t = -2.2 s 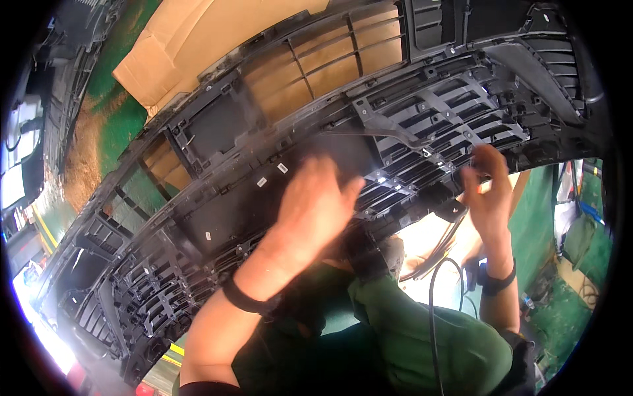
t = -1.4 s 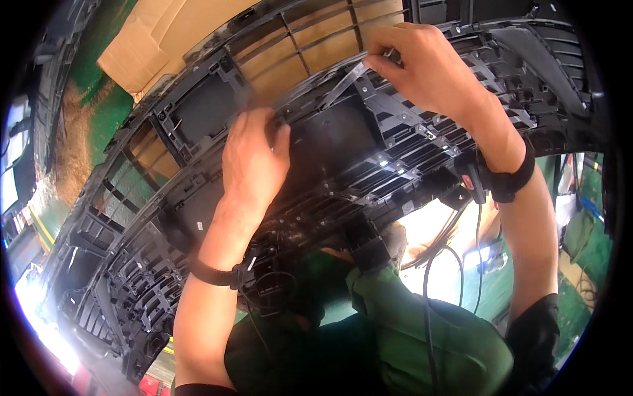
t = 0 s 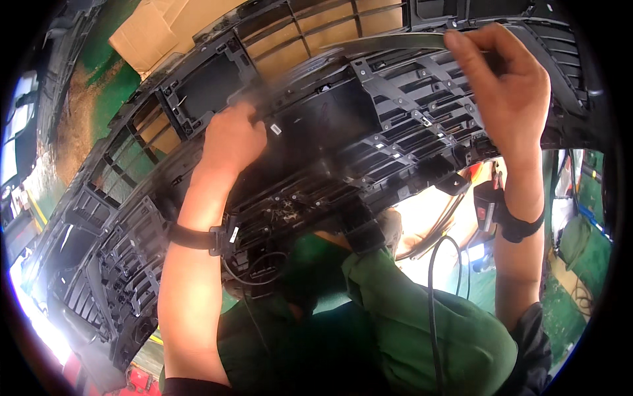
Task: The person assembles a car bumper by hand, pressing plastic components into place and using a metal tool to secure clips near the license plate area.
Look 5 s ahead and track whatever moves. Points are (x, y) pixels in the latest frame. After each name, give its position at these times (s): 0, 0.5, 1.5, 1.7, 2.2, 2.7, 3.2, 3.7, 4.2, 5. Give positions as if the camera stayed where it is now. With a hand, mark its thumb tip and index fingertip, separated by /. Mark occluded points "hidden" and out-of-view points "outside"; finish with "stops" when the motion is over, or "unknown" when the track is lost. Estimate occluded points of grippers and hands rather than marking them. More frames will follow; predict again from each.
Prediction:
forked metal pry tool: (405, 42) (353, 160) (341, 135) (342, 141) (347, 125) (358, 89) (319, 68) (314, 52) (306, 55) (334, 57)
left hand: (260, 123)/(250, 110) (267, 134)/(253, 117) (258, 121)/(256, 110) (255, 124)/(257, 113) (254, 129)/(257, 115) (257, 130)/(257, 117) (260, 130)/(260, 117) (252, 132)/(256, 116) (244, 132)/(254, 120) (223, 155)/(219, 143)
right hand: (453, 39)/(466, 52) (371, 136)/(383, 135) (342, 77)/(331, 68) (340, 76)/(336, 71) (342, 134)/(357, 119) (370, 92)/(360, 86) (331, 57)/(333, 47) (317, 31)/(316, 30) (321, 25)/(324, 22) (350, 42)/(355, 40)

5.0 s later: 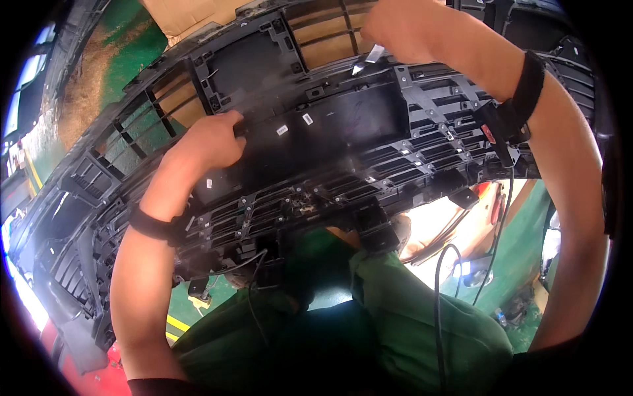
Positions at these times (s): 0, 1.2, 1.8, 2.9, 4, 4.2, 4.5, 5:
black plastic car bumper with grille: (302, 147) (302, 147) (302, 147) (282, 151) (302, 138) (302, 139) (298, 143) (305, 130)
forked metal pry tool: (375, 54) (372, 63) (316, 134) (323, 199) (219, 108) (223, 111) (256, 120) (255, 107)
left hand: (243, 135)/(239, 122) (240, 148)/(237, 122) (139, 301)/(150, 298) (88, 265)/(96, 280) (89, 270)/(96, 282) (89, 270)/(95, 280) (94, 269)/(99, 282) (127, 197)/(121, 196)
right hand: (395, 45)/(397, 43) (381, 60)/(397, 55) (345, 136)/(363, 126) (330, 222)/(338, 211) (219, 128)/(239, 106) (223, 118)/(248, 107) (263, 119)/(272, 112) (257, 112)/(280, 104)

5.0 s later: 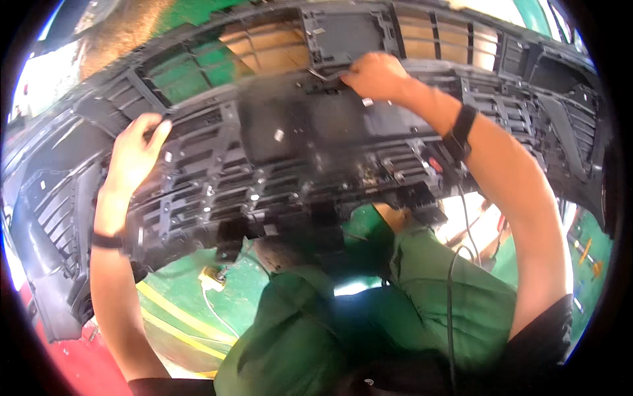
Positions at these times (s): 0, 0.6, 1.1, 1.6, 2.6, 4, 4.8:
black plastic car bumper with grille: (341, 121) (332, 123) (333, 127) (341, 124) (371, 108) (346, 97) (332, 103)
forked metal pry tool: (334, 76) (324, 69) (329, 69) (334, 64) (353, 59) (327, 60) (321, 67)
left hand: (162, 132)/(150, 132) (234, 105)/(204, 119) (232, 111)/(203, 120) (220, 113)/(189, 116) (213, 244)/(222, 238) (206, 238)/(219, 211) (266, 211)/(258, 195)
right hand: (340, 80)/(355, 81) (323, 74)/(350, 70) (329, 80)/(353, 72) (333, 70)/(364, 71) (345, 71)/(378, 62) (339, 69)/(360, 69) (326, 76)/(355, 70)

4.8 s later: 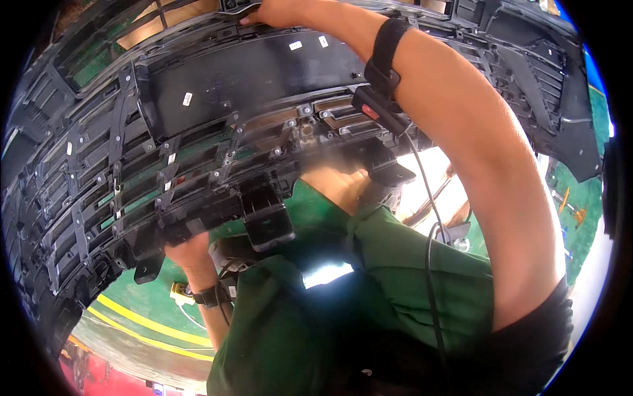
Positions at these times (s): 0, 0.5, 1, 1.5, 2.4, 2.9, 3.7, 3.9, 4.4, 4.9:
black plastic car bumper with grille: (267, 77) (268, 71) (270, 69) (266, 68) (272, 79) (278, 82) (274, 76) (287, 85) (280, 87) (279, 80)
forked metal pry tool: (244, 10) (254, 10) (260, 9) (272, 7) (283, 21) (330, 12) outside (387, 14) (450, 162) (430, 146)
left hand: (190, 203)/(178, 183) (168, 190)/(184, 167) (166, 187)/(185, 164) (163, 179)/(186, 157) (182, 198)/(198, 180) (190, 204)/(203, 190) (200, 203)/(200, 187) (205, 201)/(200, 182) (204, 219)/(195, 199) (211, 213)/(200, 193)
right hand: (250, 17)/(286, 12) (256, 17)/(287, 12) (248, 25)/(282, 16) (262, 18)/(299, 19) (282, 18)/(294, 26) (327, 12)/(317, 11) outside/(341, 2) (384, 17)/(379, 23) (429, 155)/(422, 172) (419, 146)/(413, 151)

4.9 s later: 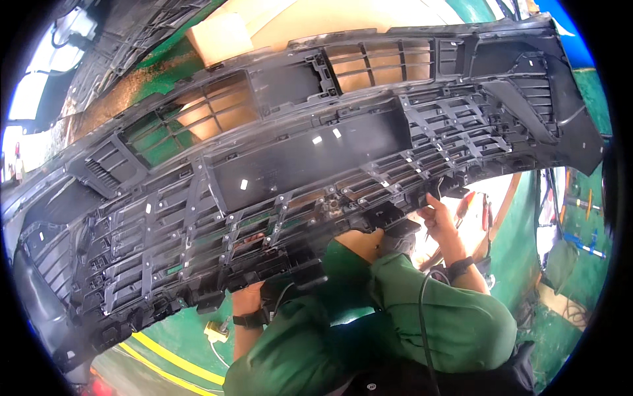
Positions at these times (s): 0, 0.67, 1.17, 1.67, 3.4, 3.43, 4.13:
black plastic car bumper with grille: (309, 160) (304, 154) (308, 174) (311, 161) (308, 158) (308, 158) (302, 155)
left hand: (263, 266)/(253, 251) (270, 249)/(270, 235) (231, 249)/(243, 235) (252, 249)/(253, 235) (233, 264)/(251, 250) (233, 264)/(251, 250) (278, 264)/(269, 247)

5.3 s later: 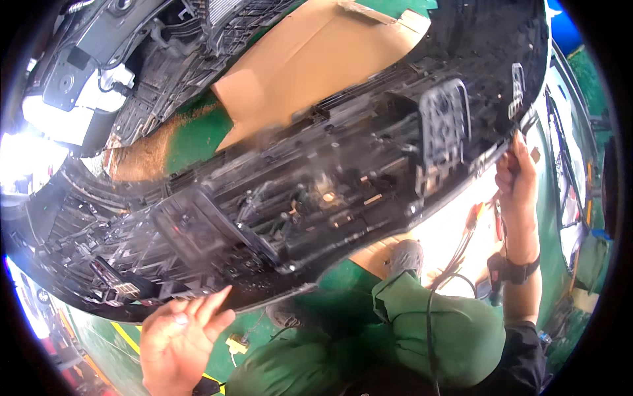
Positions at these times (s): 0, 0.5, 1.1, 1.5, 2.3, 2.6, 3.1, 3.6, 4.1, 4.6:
black plastic car bumper with grille: (307, 183) (313, 132) (309, 113) (309, 112) (310, 119) (289, 124) (255, 143) (238, 137) stops
forked metal pry tool: (524, 129) (464, 145) (405, 149) (391, 131) (377, 142) (357, 150) (309, 182) (232, 228) (189, 227) (204, 193)
left hand: (179, 317)/(196, 319) (177, 251)/(179, 240) (229, 188)/(204, 151) (219, 173)/(212, 142) (234, 173)/(226, 148) (213, 181)/(197, 159) (159, 228)/(142, 216) (198, 235)/(197, 227) (176, 221)/(186, 217) (166, 180)/(173, 176)
right hand: (518, 135)/(513, 150) (473, 106)/(452, 113) (398, 146)/(394, 148) (387, 137)/(384, 134) (380, 148)/(375, 151) (357, 156)/(351, 156) (307, 189)/(307, 187) (236, 236)/(240, 232) (190, 233)/(198, 239) (203, 202)/(213, 204)

